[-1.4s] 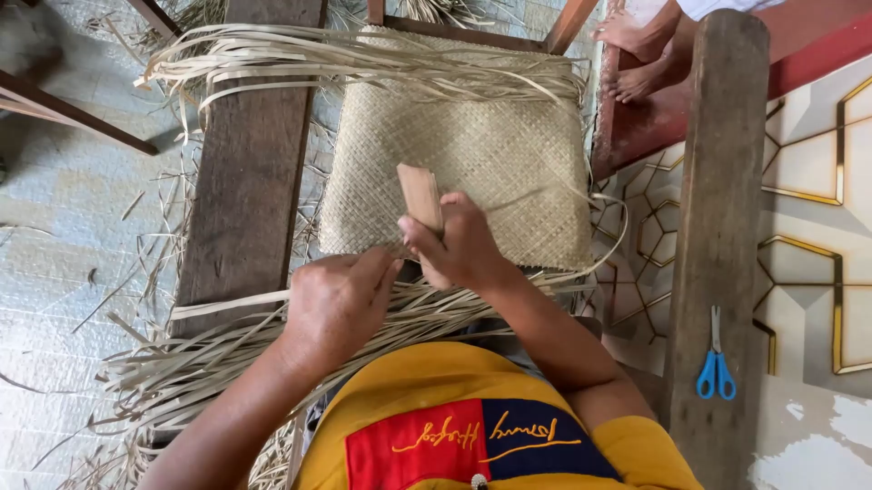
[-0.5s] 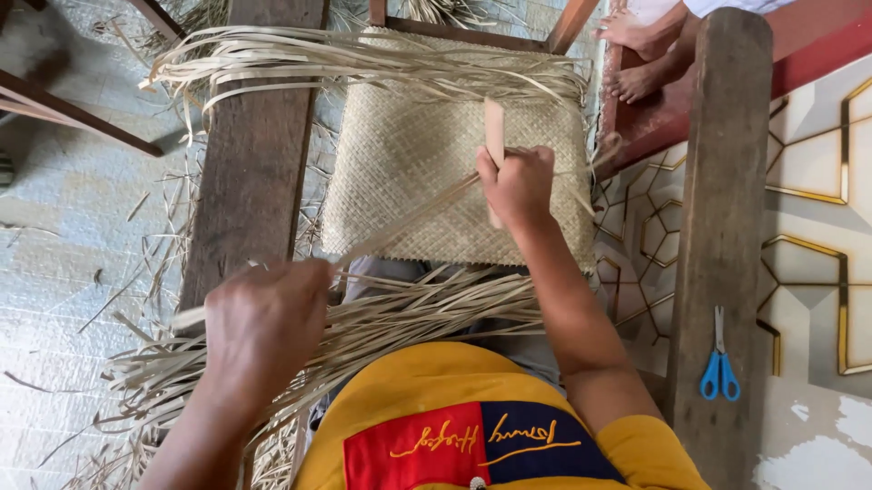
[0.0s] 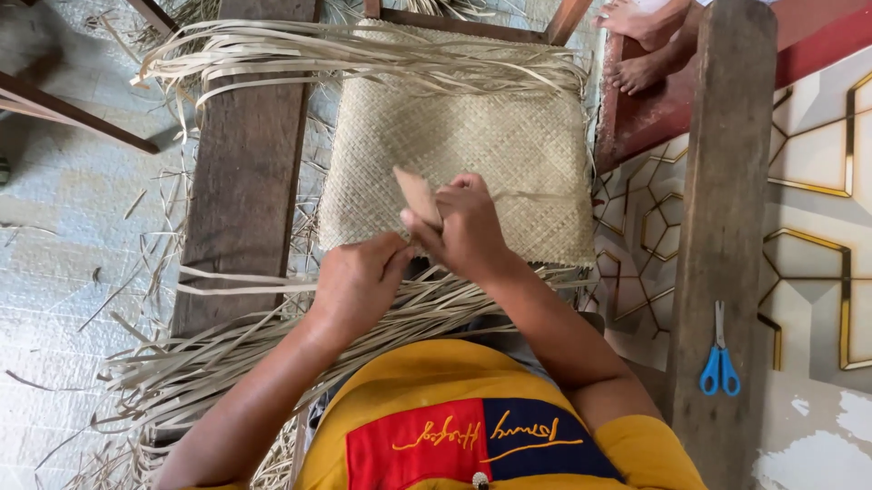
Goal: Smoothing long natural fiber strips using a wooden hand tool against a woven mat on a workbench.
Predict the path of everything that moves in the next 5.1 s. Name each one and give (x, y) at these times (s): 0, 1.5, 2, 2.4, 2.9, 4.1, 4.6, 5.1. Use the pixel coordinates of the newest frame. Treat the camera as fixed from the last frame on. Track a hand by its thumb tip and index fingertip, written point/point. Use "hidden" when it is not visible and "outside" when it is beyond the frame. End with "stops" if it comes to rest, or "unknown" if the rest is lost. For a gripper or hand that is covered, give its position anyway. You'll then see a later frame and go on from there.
flat wooden scraper tool: (424, 208) (552, 121) (459, 185) (514, 163) (500, 156) (569, 118) (472, 211) (543, 141)
long pale fiber strip: (409, 246) (458, 255) (437, 266) (432, 264) (466, 209) (435, 222) (428, 238) (437, 236)
left hand: (409, 255)/(401, 258) (425, 302)/(417, 310) (424, 293)/(412, 304) (425, 260)/(409, 200) (462, 325)/(480, 229) (376, 259)/(395, 275) (423, 240)/(436, 254) (411, 281)/(402, 290)
right hand: (401, 220)/(428, 226) (532, 110)/(536, 134) (435, 200)/(462, 210) (508, 152)/(515, 188) (484, 164)/(499, 180) (546, 109)/(546, 115) (438, 204)/(439, 211) (514, 136)/(520, 151)

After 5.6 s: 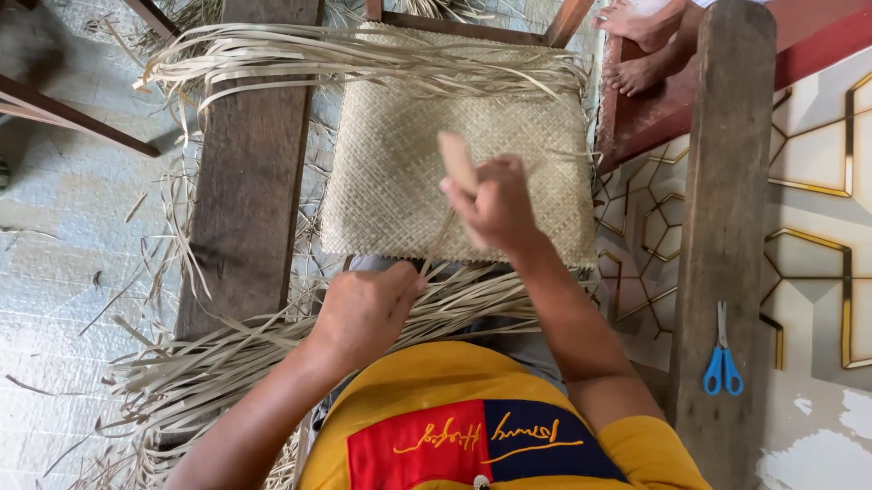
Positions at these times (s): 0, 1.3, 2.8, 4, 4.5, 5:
flat wooden scraper tool: (465, 184) (544, 148) (446, 217) (500, 159) (571, 134) (516, 202)
long pale fiber strip: (432, 255) (456, 248) (429, 257) (445, 244) (406, 249) (438, 241)
left hand: (417, 282)/(404, 294) (416, 300)/(416, 308) (426, 271)/(413, 279) (423, 273)/(425, 288) (389, 269)/(404, 282) (427, 246)/(441, 258)
right hand: (447, 183)/(462, 199) (527, 140)/(546, 160) (429, 225)/(451, 232) (487, 154)/(501, 169) (556, 127)/(550, 140) (496, 194)/(478, 188)

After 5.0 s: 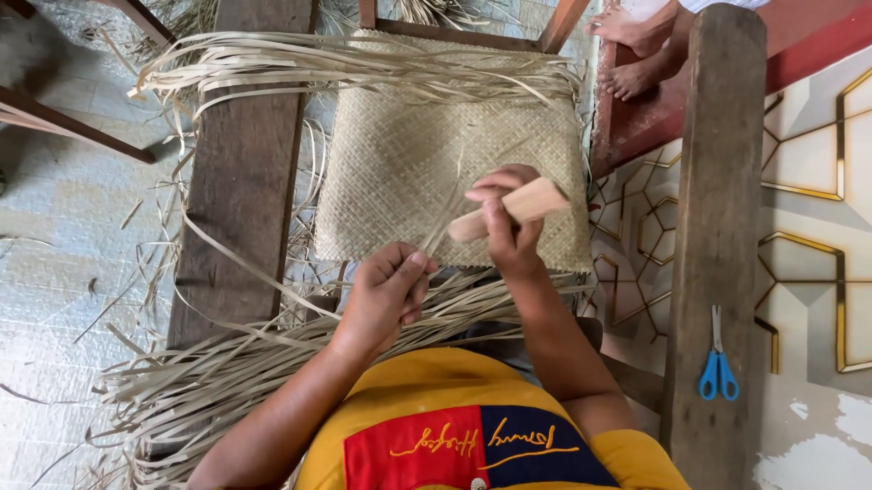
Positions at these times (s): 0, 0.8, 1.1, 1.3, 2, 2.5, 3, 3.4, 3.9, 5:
flat wooden scraper tool: (508, 210) (578, 139) (525, 171) (452, 250) (576, 143) (449, 239) (503, 177) (524, 165) (604, 202) (464, 197)
long pale fiber strip: (431, 249) (415, 310) (408, 288) (417, 286) (400, 313) (419, 255) (408, 304) (417, 277) (423, 219) (394, 261)
left hand: (420, 253)/(433, 266) (406, 323)/(398, 350) (398, 302)/(382, 327) (413, 299)/(397, 319) (369, 335)/(367, 361) (400, 273)/(410, 267) (383, 321)/(386, 333) (388, 288)/(391, 306) (322, 245)/(333, 253) (476, 290)/(478, 302)
right hand: (488, 201)/(470, 196) (574, 128)/(569, 124) (506, 167)/(497, 184) (421, 257)/(436, 262) (567, 126)/(570, 157) (423, 240)/(434, 257) (484, 175)/(501, 190) (503, 171)/(500, 185) (605, 207)/(612, 212) (458, 216)/(451, 182)

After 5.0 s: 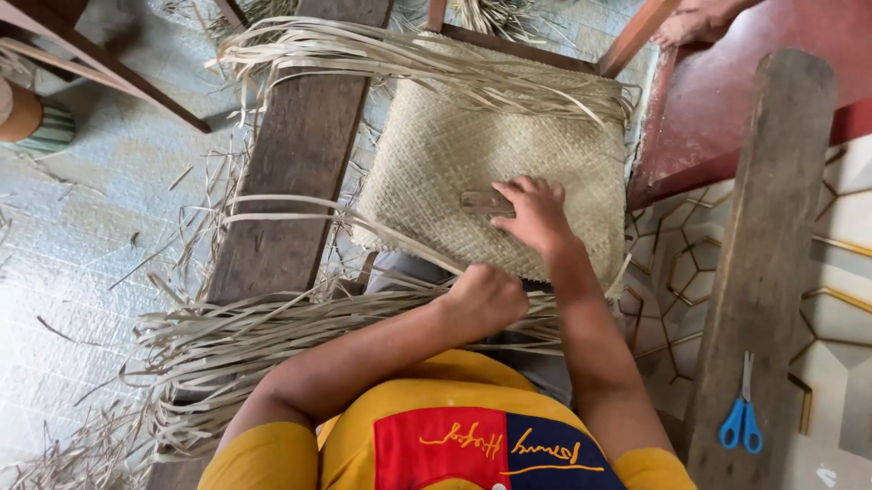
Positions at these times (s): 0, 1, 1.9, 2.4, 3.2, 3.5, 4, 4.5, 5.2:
long pale fiber strip: (429, 255) (458, 214) (499, 240) (512, 244) (508, 262) (508, 260) (509, 263) (513, 264) (507, 261)
left hand: (506, 296)/(506, 308) (406, 218)/(419, 222) (477, 237)/(480, 221) (521, 238)/(518, 223) (507, 258)/(508, 259) (508, 258)/(507, 257) (511, 263)/(506, 257) (512, 268)/(509, 263) (507, 260)/(506, 260)
right hand: (497, 222)/(495, 187) (587, 239)/(585, 237) (529, 246)/(524, 241) (505, 260)/(503, 265) (514, 262)/(514, 256) (513, 262)/(516, 260) (513, 265)/(516, 263) (512, 269)/(516, 272) (514, 261)/(515, 261)

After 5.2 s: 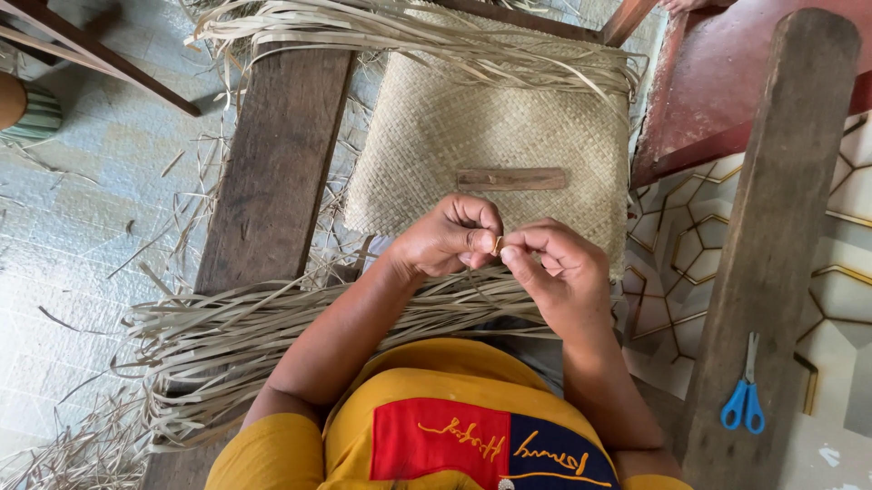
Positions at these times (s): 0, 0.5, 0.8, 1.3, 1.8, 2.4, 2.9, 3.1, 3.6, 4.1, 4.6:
long pale fiber strip: (497, 248) (504, 247) (501, 252) (497, 252) (496, 264) (499, 261) (495, 259) (496, 261) (497, 263) stops
left hand: (499, 246)/(498, 245) (505, 249)/(500, 246) (503, 253)/(498, 252) (499, 250)/(491, 249) (500, 269)/(493, 265) (500, 263)/(493, 262) (499, 260)/(493, 258) (499, 264)/(492, 260) (499, 267)/(494, 261) (501, 270)/(496, 264) (502, 279)/(500, 270)
right hand: (503, 247)/(505, 248) (508, 251)/(509, 247) (506, 249)/(506, 249) (502, 248)/(505, 246) (501, 259)/(504, 266) (500, 256)/(506, 264) (502, 255)/(503, 257) (504, 254)/(504, 262) (507, 257)/(505, 268) (505, 257)/(507, 265) (502, 264)/(510, 274)

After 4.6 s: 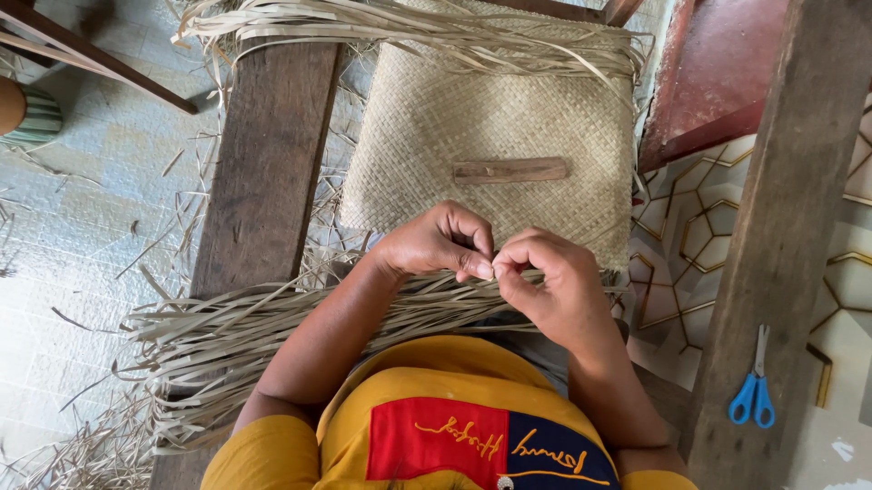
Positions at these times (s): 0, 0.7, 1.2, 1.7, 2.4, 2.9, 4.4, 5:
long pale fiber strip: (493, 268) (486, 260) (497, 251) (502, 245) (512, 241) (509, 243) (514, 228) (511, 222)
left hand: (495, 279)/(493, 270) (493, 256)/(490, 252) (500, 252)/(502, 234) (497, 231)/(504, 248) (512, 242)/(506, 248) (503, 239)/(504, 242) (505, 231)/(500, 229) (508, 232)/(509, 234)
right hand: (493, 265)/(502, 274) (493, 260)/(494, 265) (499, 250)/(503, 247) (512, 242)/(510, 254) (519, 238)/(513, 243) (521, 236)/(522, 236) (522, 231)/(522, 226) (521, 230)/(516, 224)

